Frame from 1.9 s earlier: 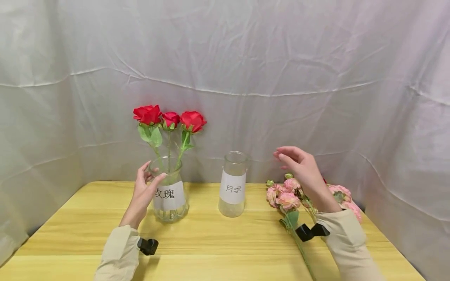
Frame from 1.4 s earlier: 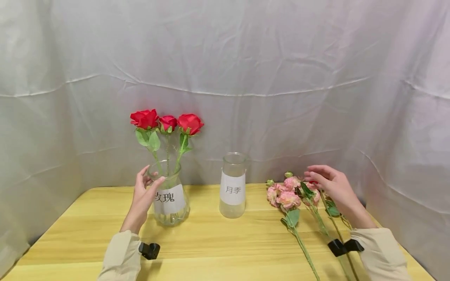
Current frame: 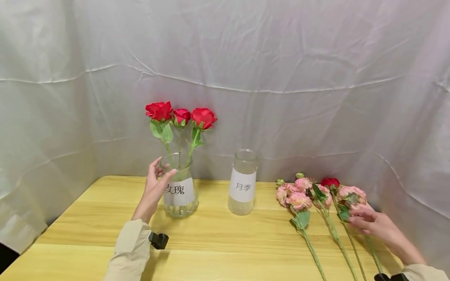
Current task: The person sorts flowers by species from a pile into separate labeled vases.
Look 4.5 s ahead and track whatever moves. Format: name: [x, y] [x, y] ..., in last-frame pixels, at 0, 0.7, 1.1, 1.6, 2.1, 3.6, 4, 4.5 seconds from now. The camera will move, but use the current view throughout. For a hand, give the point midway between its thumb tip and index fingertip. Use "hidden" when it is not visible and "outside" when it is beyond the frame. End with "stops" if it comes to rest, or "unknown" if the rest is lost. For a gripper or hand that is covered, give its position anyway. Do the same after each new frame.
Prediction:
red rose bud on a long stem: [330, 183] [330, 183] [330, 183] [329, 188] hidden [379, 167] [371, 159] [347, 128]
right hand: [350, 217] [346, 222] [347, 225] [343, 232] unknown

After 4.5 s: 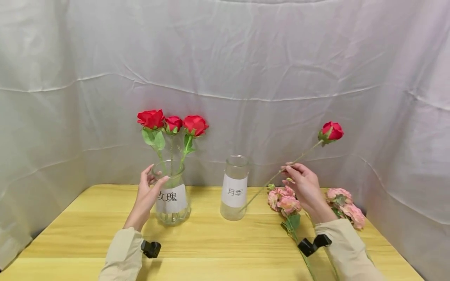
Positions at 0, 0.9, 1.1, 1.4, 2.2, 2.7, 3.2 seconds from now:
red rose bud on a long stem: [330, 133] [299, 113] [296, 111] [288, 111] [268, 116] [253, 112] [215, 95]
right hand: [286, 166] [251, 143] [245, 138] [235, 135] [216, 139] [205, 144] [188, 145]

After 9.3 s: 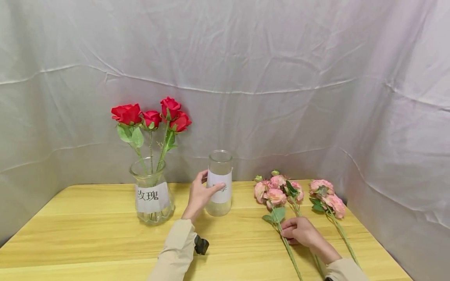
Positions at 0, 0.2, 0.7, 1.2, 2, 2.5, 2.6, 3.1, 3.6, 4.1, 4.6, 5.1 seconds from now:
short pink China rose sprig: [274, 198] [268, 196] [289, 180] [298, 163] [294, 146] [290, 131] [290, 129] [290, 130] [278, 127] [253, 113] [231, 111] [222, 144]
right hand: [283, 232] [281, 228] [285, 213] [285, 194] [269, 167] [261, 148] [260, 144] [256, 138] [245, 142] [233, 144] [224, 147] [234, 151]

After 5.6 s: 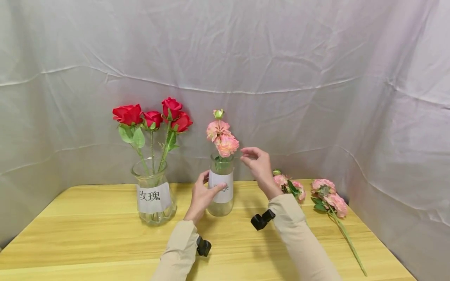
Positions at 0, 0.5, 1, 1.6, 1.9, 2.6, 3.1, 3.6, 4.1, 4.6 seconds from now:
long pink China rose sprig: [293, 190] [293, 190] [293, 190] [293, 190] [293, 190] [293, 190] [289, 193] [289, 192] [290, 180] [307, 167]
right hand: [243, 155] [256, 171] [286, 182] [302, 199] [305, 206] [304, 216] [303, 219] [302, 221] [303, 211] [306, 200]

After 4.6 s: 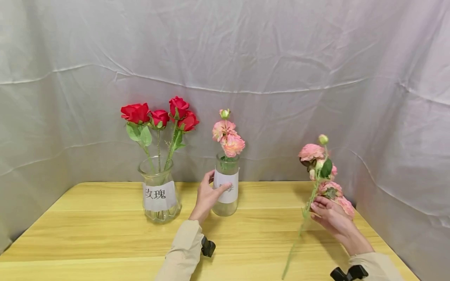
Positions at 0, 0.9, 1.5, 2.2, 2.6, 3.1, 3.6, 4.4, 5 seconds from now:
long pink China rose sprig: [319, 165] [349, 170] [342, 152] [337, 134] [331, 130] [320, 118] [309, 105] [262, 93] [260, 105]
right hand: [312, 202] [312, 183] [306, 162] [298, 142] [291, 140] [282, 136] [274, 131] [248, 132] [249, 151]

